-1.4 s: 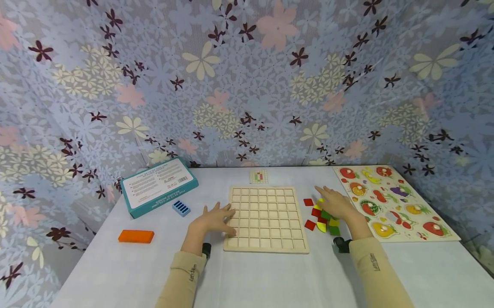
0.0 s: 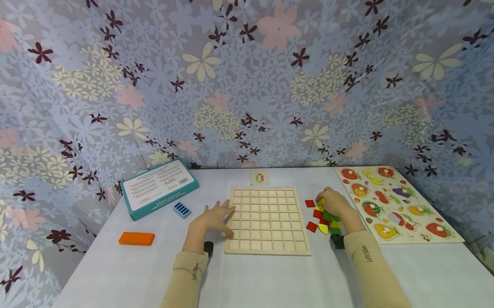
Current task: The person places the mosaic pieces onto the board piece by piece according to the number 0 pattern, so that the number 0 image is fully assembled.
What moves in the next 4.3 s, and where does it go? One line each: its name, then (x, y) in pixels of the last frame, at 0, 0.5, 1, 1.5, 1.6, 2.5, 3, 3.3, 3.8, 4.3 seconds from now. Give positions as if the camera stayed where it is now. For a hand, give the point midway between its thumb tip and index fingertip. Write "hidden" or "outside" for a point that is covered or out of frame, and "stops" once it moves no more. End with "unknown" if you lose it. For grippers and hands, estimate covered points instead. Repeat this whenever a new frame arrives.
yellow quarter-circle mosaic piece: (321, 202) (321, 203) (313, 197) (293, 193) (288, 193) (265, 194) (257, 197) (255, 199) stops
right hand: (324, 203) (325, 203) (314, 194) (298, 192) (294, 192) (270, 193) (262, 194) (261, 196) stops

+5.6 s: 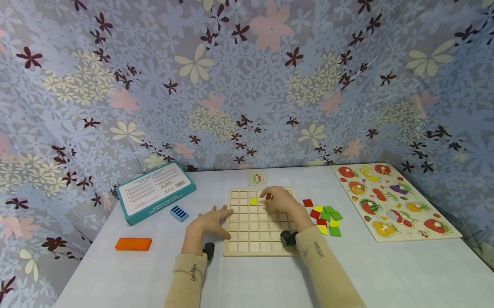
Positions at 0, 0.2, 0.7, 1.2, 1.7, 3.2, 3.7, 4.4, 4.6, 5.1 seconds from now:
yellow quarter-circle mosaic piece: (318, 209) (318, 209) (318, 209) hidden hidden hidden hidden (302, 200) (298, 201) (285, 200)
right hand: (268, 199) (273, 200) (285, 199) (298, 196) (312, 200) (318, 201) (314, 198) (305, 196) (300, 195) (289, 194)

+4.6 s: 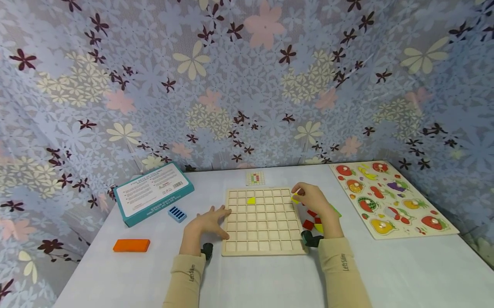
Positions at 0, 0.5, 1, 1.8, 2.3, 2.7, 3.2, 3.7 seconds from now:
yellow quarter-circle mosaic piece: (296, 199) (283, 199) (275, 197) (267, 199) stops
right hand: (298, 194) (287, 193) (280, 194) (274, 198) (275, 198) (275, 198) (276, 198) (281, 197)

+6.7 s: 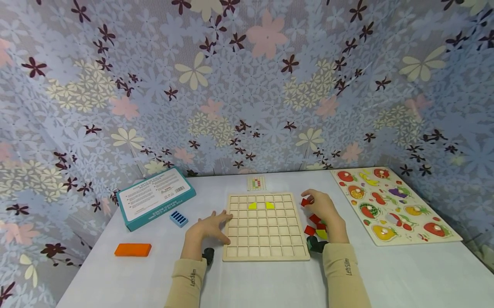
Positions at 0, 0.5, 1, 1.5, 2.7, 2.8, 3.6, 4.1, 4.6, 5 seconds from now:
red square mosaic piece: (305, 202) (297, 202) (291, 202) (284, 202) (264, 204) stops
right hand: (309, 201) (303, 201) (297, 199) (289, 199) (271, 201) (270, 201) (269, 201) (272, 201) (271, 200) (278, 201)

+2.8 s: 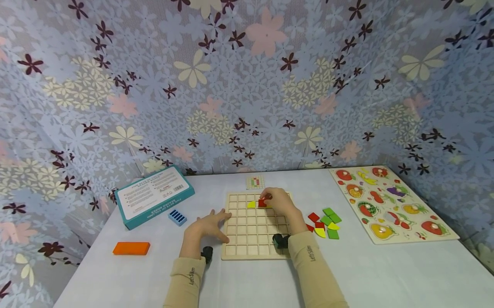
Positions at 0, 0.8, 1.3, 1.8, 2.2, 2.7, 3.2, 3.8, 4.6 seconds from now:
right hand: (269, 199) (268, 199) (271, 200) (270, 199) (277, 200) (286, 201) (297, 200) (305, 205) (313, 213)

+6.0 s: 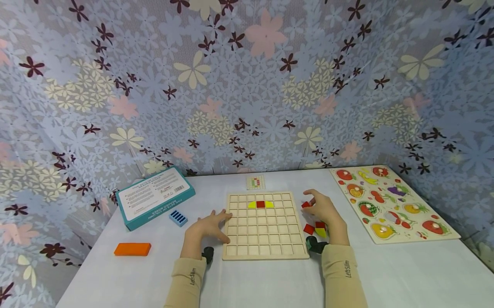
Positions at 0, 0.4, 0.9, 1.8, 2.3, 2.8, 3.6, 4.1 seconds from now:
red square mosaic piece: (306, 206) (302, 204) (297, 202) (283, 202) (274, 206) (271, 211) stops
right hand: (309, 201) (308, 203) (303, 200) (289, 198) (282, 202) (279, 207) stops

